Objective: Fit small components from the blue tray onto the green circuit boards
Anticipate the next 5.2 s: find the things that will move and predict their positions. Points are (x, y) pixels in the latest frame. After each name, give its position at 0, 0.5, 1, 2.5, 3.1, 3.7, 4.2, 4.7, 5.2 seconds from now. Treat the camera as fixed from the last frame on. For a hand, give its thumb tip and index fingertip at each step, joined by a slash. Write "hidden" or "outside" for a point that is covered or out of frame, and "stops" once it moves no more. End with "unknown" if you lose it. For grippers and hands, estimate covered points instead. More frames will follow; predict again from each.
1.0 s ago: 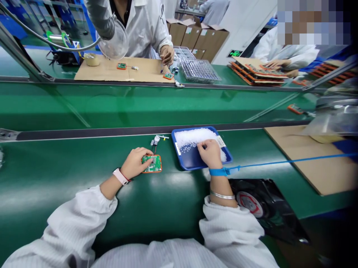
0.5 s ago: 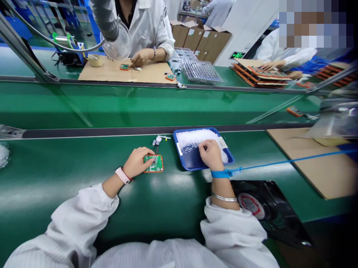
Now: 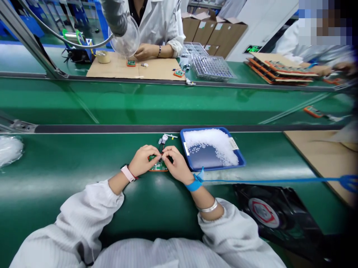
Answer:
green circuit board in orange case: (159, 164) (159, 163) (159, 166) (88, 107) stops
left hand: (161, 156)/(162, 158) (159, 156)/(160, 160) (158, 155)/(158, 158) (161, 161)/(164, 151) (164, 166)/(166, 153) (157, 161)/(166, 154) (157, 158)/(165, 155) stops

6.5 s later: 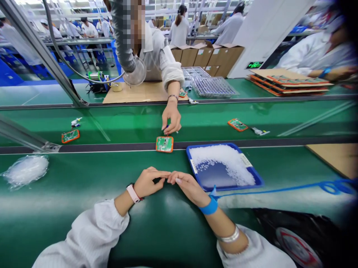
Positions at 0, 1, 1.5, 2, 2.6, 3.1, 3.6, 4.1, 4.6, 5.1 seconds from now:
green circuit board in orange case: (164, 144) (168, 155) (167, 161) (166, 167) (170, 185) (166, 183) stops
left hand: (164, 178)/(172, 176) (165, 163)/(163, 147) unknown
right hand: (176, 179)/(173, 185) (218, 163)/(216, 166) (217, 162)/(215, 164) (218, 163)/(216, 163) (167, 175)/(167, 177) (171, 175)/(170, 179) (173, 174)/(172, 179) (209, 167)/(208, 171) (184, 172)/(182, 175) (172, 175)/(172, 179)

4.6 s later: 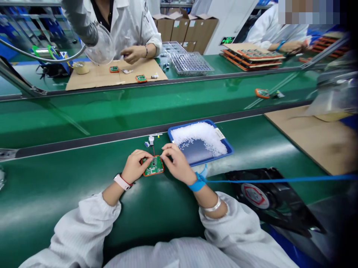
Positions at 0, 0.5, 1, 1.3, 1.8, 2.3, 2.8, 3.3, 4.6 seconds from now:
green circuit board in orange case: (153, 166) (152, 167) (153, 170) (156, 167) (155, 167) (155, 166) (154, 165) (153, 154) (139, 95)
black square fan: (264, 197) (264, 197) (264, 197) (264, 197) (261, 194) (268, 193) (258, 185) (258, 190) (267, 201)
left hand: (152, 159)/(153, 160) (151, 159)/(153, 162) (151, 158)/(150, 159) (150, 174)/(147, 156) (148, 172)/(145, 155) (148, 172)/(145, 155) (148, 171)/(144, 152) (149, 160)/(143, 142) (132, 96)/(129, 93)
right hand: (166, 154)/(165, 157) (156, 159)/(156, 163) (157, 158)/(157, 162) (244, 166)/(245, 162) (274, 183)/(260, 164) (284, 183)/(265, 174) (282, 179)/(287, 180) (264, 177)/(273, 177) (142, 167)/(140, 161)

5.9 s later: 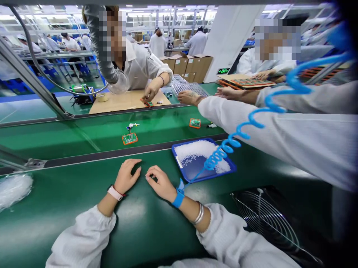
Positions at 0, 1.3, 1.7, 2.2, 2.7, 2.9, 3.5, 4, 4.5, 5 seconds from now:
green circuit board in orange case: (148, 103) (154, 176) (152, 181) (149, 182) (148, 180) (151, 178) (154, 177) (146, 179) (148, 179) (153, 180)
left hand: (140, 168)/(143, 161) (155, 187)/(155, 169) (156, 176)/(158, 174) (153, 175)/(155, 177) (153, 175)/(153, 175) (154, 175)/(154, 173) (154, 176)/(155, 173) (155, 174)/(156, 175) (153, 174)/(155, 177) (156, 184)/(154, 171)
right hand: (147, 177)/(146, 179) (194, 161)/(193, 164) (164, 170)/(164, 174) (156, 175)/(156, 177) (164, 169)/(164, 173) (189, 160)/(189, 163) (192, 162)/(191, 166) (158, 173)/(158, 177) (158, 174)/(158, 178) (164, 168)/(163, 172)

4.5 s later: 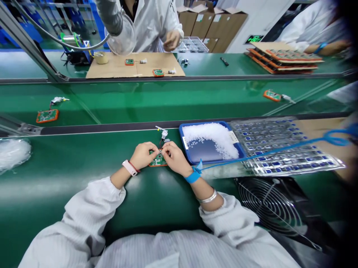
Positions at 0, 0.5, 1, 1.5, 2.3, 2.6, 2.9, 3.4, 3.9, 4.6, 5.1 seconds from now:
green circuit board in orange case: (158, 159) (167, 162) (192, 101) (134, 107) (113, 108) stops
left hand: (158, 152)/(159, 155) (161, 163)/(160, 149) (155, 117)/(149, 107) (127, 115)/(122, 103) (131, 115)/(130, 110) (131, 116)/(130, 111) (132, 116)/(131, 112) (133, 117)/(132, 114) (133, 117)/(132, 115) (132, 117)/(131, 119) (131, 116)/(133, 118)
right hand: (163, 152)/(163, 156) (172, 147)/(170, 151) (214, 141)/(210, 135) (215, 142)/(209, 136) (218, 143)/(211, 137) (217, 143)/(210, 139) (218, 145)/(210, 139) (218, 146)/(210, 140) (217, 146)/(208, 140) (208, 139)/(204, 138) (192, 140)/(189, 142)

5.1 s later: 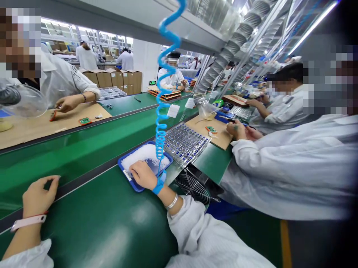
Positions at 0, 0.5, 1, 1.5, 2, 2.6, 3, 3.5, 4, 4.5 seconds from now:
green circuit board in orange case: (54, 115) (54, 115) (111, 168) (107, 183) (117, 200) (121, 210) stops
left hand: (59, 179)/(64, 180) (60, 177)/(63, 174) (111, 179)/(103, 163) (109, 187)/(99, 174) (114, 215)/(108, 196) (111, 203)/(112, 206) (110, 204)/(113, 207) (110, 204)/(112, 208) (111, 205)/(112, 200) (111, 205)/(112, 201)
right hand: (131, 170)/(130, 174) (135, 169)/(131, 170) (147, 162)/(148, 164) (145, 164)/(145, 167) (129, 178)/(130, 181) (114, 201)/(115, 205) (115, 201)/(116, 206) (115, 202)/(115, 207) (142, 167)/(143, 170) (137, 170)/(138, 173)

